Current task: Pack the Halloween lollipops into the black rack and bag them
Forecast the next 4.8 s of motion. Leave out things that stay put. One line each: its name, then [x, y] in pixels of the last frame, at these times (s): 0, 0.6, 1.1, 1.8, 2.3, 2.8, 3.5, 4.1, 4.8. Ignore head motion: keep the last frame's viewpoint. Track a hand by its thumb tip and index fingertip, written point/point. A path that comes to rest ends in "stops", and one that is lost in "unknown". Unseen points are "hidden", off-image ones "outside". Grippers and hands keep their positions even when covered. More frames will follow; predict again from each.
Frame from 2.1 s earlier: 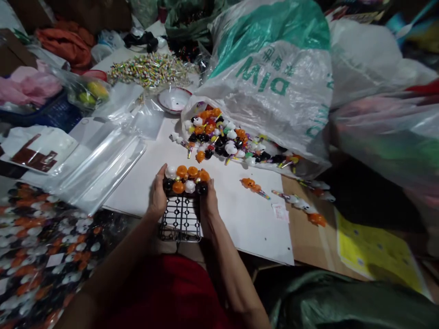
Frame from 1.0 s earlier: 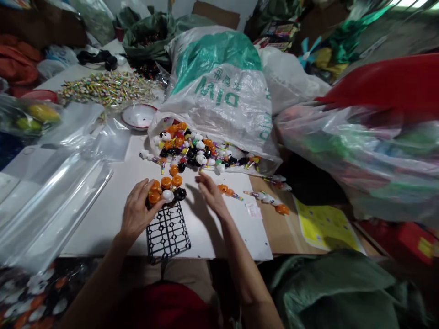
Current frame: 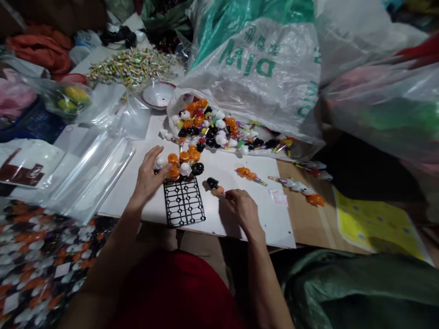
black lollipop with orange collar: [215, 186] [165, 193] [168, 186] [164, 169] stops
white ghost lollipop: hidden hidden hidden hidden [222, 175] [212, 195] hidden hidden hidden
black-headed lollipop: hidden hidden hidden hidden hidden hidden hidden [213, 196] [193, 195]
left hand: [168, 163]/[163, 148] [156, 166]/[161, 152] [158, 173]/[156, 157] [170, 179]/[166, 166] [180, 177]/[181, 159] [175, 175]/[182, 158] [182, 187]/[189, 179] stops
right hand: [227, 198]/[226, 198] [171, 197]/[165, 193] [168, 192]/[164, 183] [227, 168]/[220, 166] [229, 172]/[225, 170] [229, 190]/[222, 191] [202, 194]/[195, 190] [202, 192]/[203, 191] [191, 200]/[184, 193]

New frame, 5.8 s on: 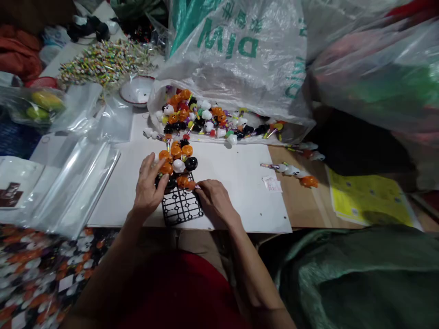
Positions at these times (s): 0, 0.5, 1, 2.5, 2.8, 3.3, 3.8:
white ghost lollipop: [151, 133] [151, 133] [153, 132] hidden [174, 169] hidden hidden
white lollipop with green collar: [231, 139] [231, 139] [231, 139] [231, 139] [222, 144] [203, 155] [179, 169]
left hand: [164, 173]/[164, 157] [185, 184]/[186, 177] [171, 171]/[170, 169] [182, 169]/[184, 157] [168, 152]/[170, 138] [172, 165]/[169, 149] [175, 168]/[175, 158]
right hand: [197, 190]/[196, 190] [184, 188]/[179, 181] [170, 132]/[167, 131] [212, 150]/[207, 149] [224, 130]/[229, 128] [228, 147]/[227, 145] [191, 169]/[192, 167]

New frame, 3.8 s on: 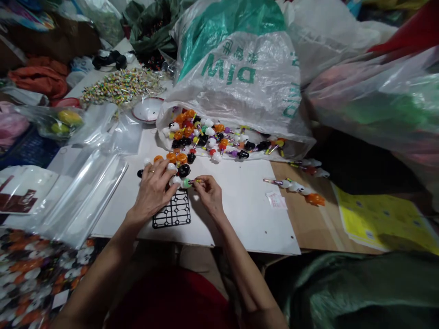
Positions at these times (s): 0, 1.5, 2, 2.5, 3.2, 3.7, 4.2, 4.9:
white ghost lollipop with red collar: hidden [205, 169] [186, 183] [187, 180] [189, 177] [181, 180] [178, 176] [169, 174]
left hand: [178, 181]/[178, 172] [175, 179]/[181, 172] [173, 179]/[181, 170] [170, 177]/[177, 171] [168, 177]/[175, 175] [162, 176]/[170, 172] [157, 173]/[166, 169] [161, 173]/[168, 163]
right hand: [192, 182]/[194, 181] [214, 171]/[212, 170] [179, 186]/[180, 187] unknown

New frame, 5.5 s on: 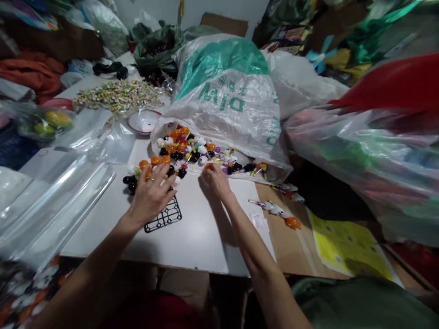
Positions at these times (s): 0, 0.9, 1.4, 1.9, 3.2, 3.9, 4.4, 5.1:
white ghost lollipop with red collar: [168, 184] [182, 182] stops
orange pumpkin lollipop with red collar: [209, 167] [164, 199] [152, 209] hidden hidden hidden hidden hidden
left hand: [169, 185]/[170, 172] [152, 173]/[145, 161] [144, 177]/[146, 163] [158, 186]/[154, 165] [156, 196]/[162, 185] [153, 193]/[161, 181] [152, 192]/[161, 178] [151, 192]/[160, 177]
right hand: [208, 175]/[205, 173] [149, 205]/[150, 204] [149, 208]/[145, 205] [151, 210]/[149, 206] [198, 184]/[194, 181] [208, 172]/[208, 166] [205, 165]/[204, 161] [160, 201]/[161, 201]

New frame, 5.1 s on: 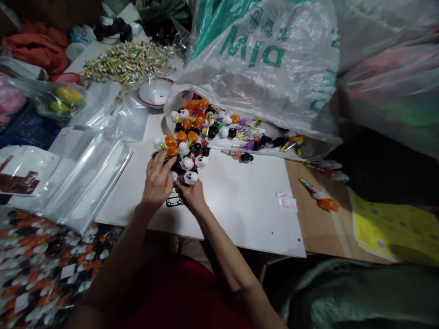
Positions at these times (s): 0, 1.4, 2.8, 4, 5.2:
white ghost lollipop: [307, 187] [307, 187] hidden [182, 179] hidden
black lollipop with orange collar: [243, 157] [235, 168] [229, 168] [229, 168] [200, 185]
white lollipop with purple collar: hidden hidden [210, 178] [238, 187] [238, 187]
left hand: [168, 172]/[176, 157] [152, 185]/[149, 180] [168, 181]/[167, 180] [166, 184]/[167, 184] [173, 185]/[175, 175]
right hand: [178, 181]/[178, 181] [226, 182]/[219, 174] [190, 179]/[189, 182] [178, 185]/[176, 182] [184, 187]/[185, 186]

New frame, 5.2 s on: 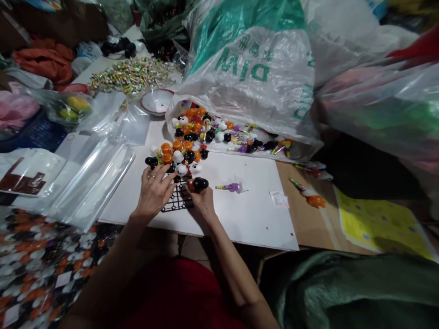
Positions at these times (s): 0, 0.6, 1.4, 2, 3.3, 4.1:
black lollipop with orange collar: [198, 185] hidden hidden hidden [170, 169] [170, 169]
white lollipop with purple collar: [234, 187] [238, 188] [200, 183] hidden [182, 165] [182, 165]
orange pumpkin lollipop: hidden hidden hidden hidden [195, 184] [162, 188]
left hand: [174, 184]/[176, 175] [188, 180]/[189, 166] [191, 166]/[196, 163] [194, 164]/[193, 154] [156, 187]/[154, 189] [157, 190]/[153, 195]
right hand: [184, 187]/[184, 186] [216, 189]/[210, 184] [190, 182]/[190, 186] [190, 170]/[186, 169] [186, 187]/[187, 186] [184, 180]/[180, 182]

